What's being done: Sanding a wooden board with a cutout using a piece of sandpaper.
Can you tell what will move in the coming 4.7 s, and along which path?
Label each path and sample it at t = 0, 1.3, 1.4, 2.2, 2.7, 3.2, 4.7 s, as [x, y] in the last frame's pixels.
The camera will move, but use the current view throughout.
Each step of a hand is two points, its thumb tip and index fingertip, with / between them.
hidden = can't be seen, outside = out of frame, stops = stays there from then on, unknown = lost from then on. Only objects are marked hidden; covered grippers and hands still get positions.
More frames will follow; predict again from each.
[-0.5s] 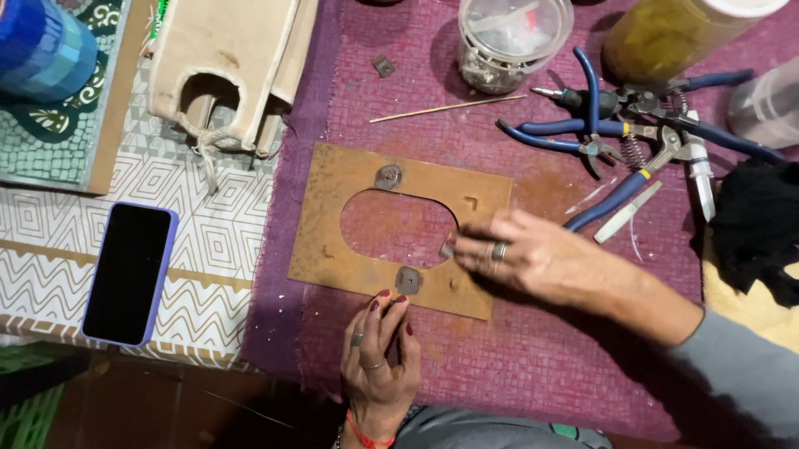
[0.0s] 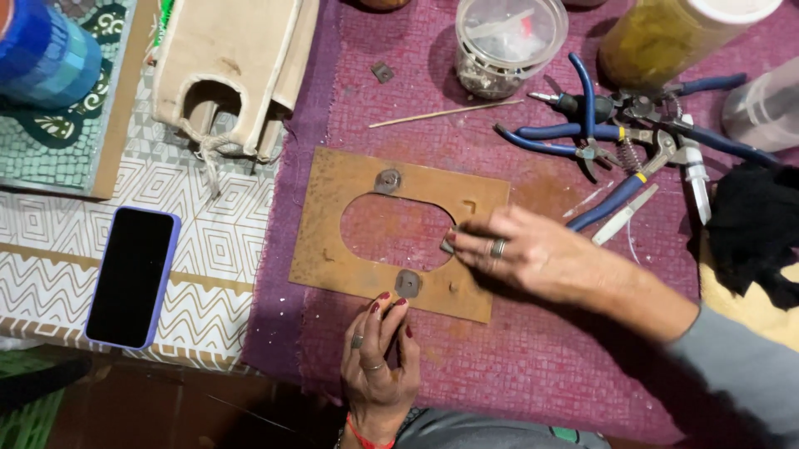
brown rectangular board with oval cutout: [399, 233] [397, 234] [398, 233] [398, 233] [399, 234] [404, 235] [418, 254]
small gray piece of sandpaper: [452, 244] [461, 235] [452, 261] [456, 262] [464, 259] [551, 264] [557, 271]
left hand: [404, 323]/[383, 307] [398, 323]/[379, 308] [400, 321]/[378, 308] [399, 324]/[380, 308] [399, 324]/[379, 306] [400, 310]/[404, 271] [478, 309]/[449, 282]
right hand: [492, 272]/[457, 248] [501, 268]/[468, 238] [493, 292]/[454, 264] [503, 292]/[465, 264] [505, 295]/[469, 269] [568, 284]/[546, 261] [569, 289]/[574, 277]

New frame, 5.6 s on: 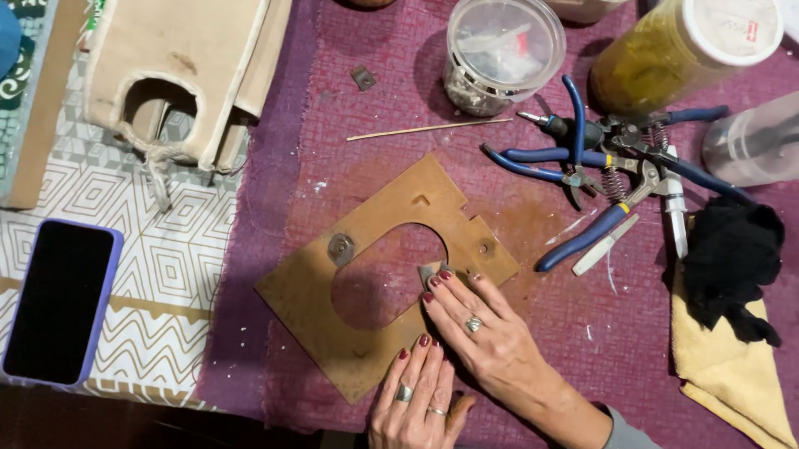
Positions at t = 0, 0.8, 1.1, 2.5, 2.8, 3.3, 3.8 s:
small gray piece of sandpaper: [436, 276] [449, 276] [455, 285] [450, 281] [446, 276] [450, 279] [458, 290]
right hand: [444, 340]/[429, 298] [461, 340]/[444, 299] [472, 351]/[455, 310] [466, 348]/[448, 306] [460, 341]/[444, 298] [461, 344]/[446, 301] [470, 355]/[454, 313]

